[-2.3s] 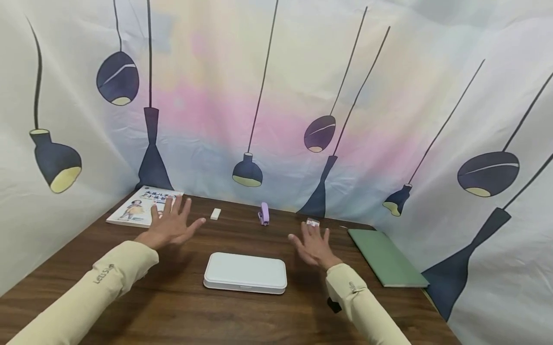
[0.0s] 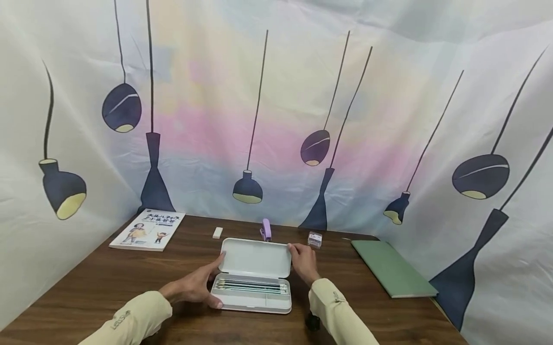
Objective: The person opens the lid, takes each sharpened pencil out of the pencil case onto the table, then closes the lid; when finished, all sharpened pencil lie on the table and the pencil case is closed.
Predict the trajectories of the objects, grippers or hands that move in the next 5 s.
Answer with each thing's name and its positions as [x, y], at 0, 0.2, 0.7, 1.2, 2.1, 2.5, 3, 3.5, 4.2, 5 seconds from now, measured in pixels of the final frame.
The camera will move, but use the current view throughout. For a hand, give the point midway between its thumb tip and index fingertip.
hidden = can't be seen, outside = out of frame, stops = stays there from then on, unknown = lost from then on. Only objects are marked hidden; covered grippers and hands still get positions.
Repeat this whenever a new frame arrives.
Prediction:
black pencil: hidden hidden hidden [252, 282] [282, 252] [301, 261] [333, 281] [326, 283] [331, 285] [331, 285]
dark green pencil: hidden hidden hidden hidden hidden hidden hidden hidden [256, 279] [269, 262]
right hand: [281, 247] [281, 247] [266, 275] [268, 289] [292, 265] [316, 269] [348, 289] [336, 288] [269, 289] [284, 269]

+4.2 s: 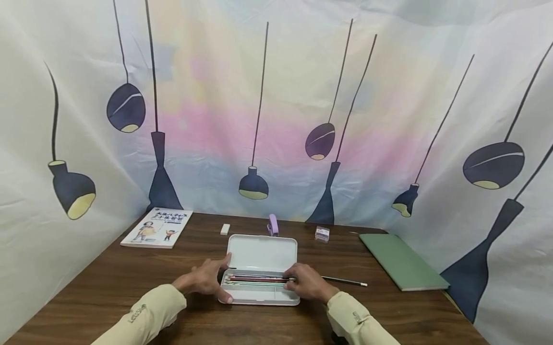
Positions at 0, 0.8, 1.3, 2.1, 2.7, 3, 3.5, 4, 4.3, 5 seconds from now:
dark green pencil: [262, 277] [274, 260] [288, 248] [329, 277] [330, 285] stops
light teal pencil: hidden hidden hidden hidden hidden hidden [262, 279] [264, 275] [274, 252] [311, 264]
right hand: [277, 284] [291, 265] [305, 256] [347, 283] [339, 285] [302, 275] [280, 288] [285, 276] [290, 262] [326, 271]

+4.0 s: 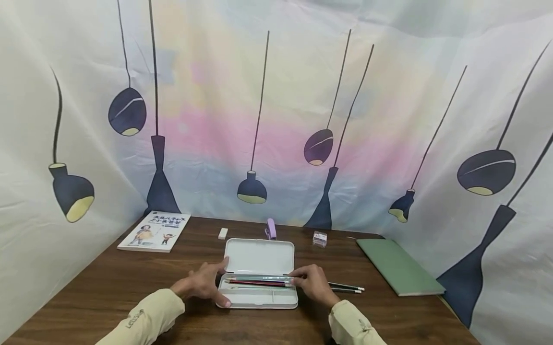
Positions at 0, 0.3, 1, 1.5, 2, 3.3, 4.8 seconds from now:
light teal pencil: [263, 278] [273, 255] [309, 267] [328, 286] [330, 283] stops
red pencil: [257, 283] [257, 283] [257, 283] [257, 283] [257, 283] [258, 290] [323, 279]
right hand: [283, 279] [288, 266] [323, 275] [348, 293] [340, 288] [280, 290] [339, 284]

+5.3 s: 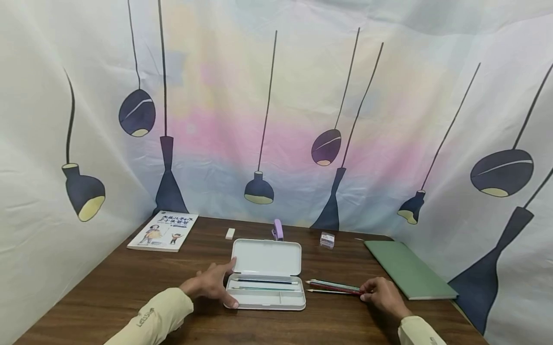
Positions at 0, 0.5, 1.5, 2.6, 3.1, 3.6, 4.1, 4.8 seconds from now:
light teal pencil: [261, 288] [261, 288] [265, 288] [304, 262] [342, 284] [341, 291] [346, 299] [346, 299]
right hand: [356, 297] [331, 284] [286, 291] [315, 271] [356, 292] [357, 300] [320, 283] [285, 296]

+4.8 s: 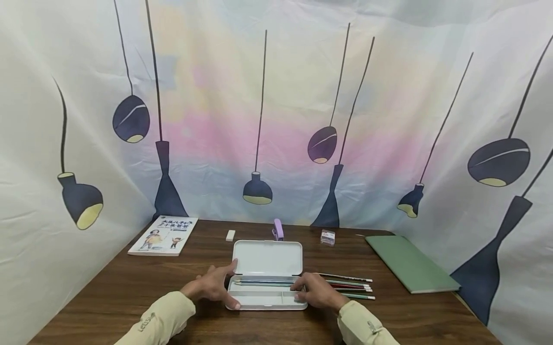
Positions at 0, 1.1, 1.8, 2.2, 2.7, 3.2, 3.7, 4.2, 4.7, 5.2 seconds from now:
teal pencil: [267, 285] [290, 267] [335, 282] [344, 303] [353, 303] stops
right hand: [287, 295] [313, 272] [361, 289] [373, 303] [362, 298] [300, 288] [286, 296] [280, 291] [282, 295] [288, 286]

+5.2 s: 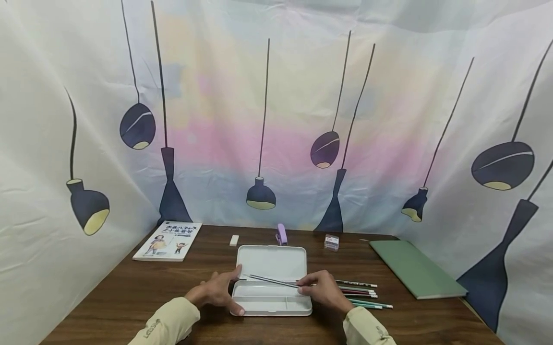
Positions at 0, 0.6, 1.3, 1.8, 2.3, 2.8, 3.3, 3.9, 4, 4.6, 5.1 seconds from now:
dark blue striped pencil: [276, 281] [310, 270] [350, 289] [352, 294] [363, 300] stops
dark teal pencil: hidden hidden hidden hidden hidden hidden [275, 298] [293, 280] [299, 279] [347, 286] [352, 295]
right hand: [292, 291] [324, 283] [368, 301] [363, 299] [298, 293] [291, 303] [291, 298] [309, 284] [314, 283] [365, 292] [369, 301]

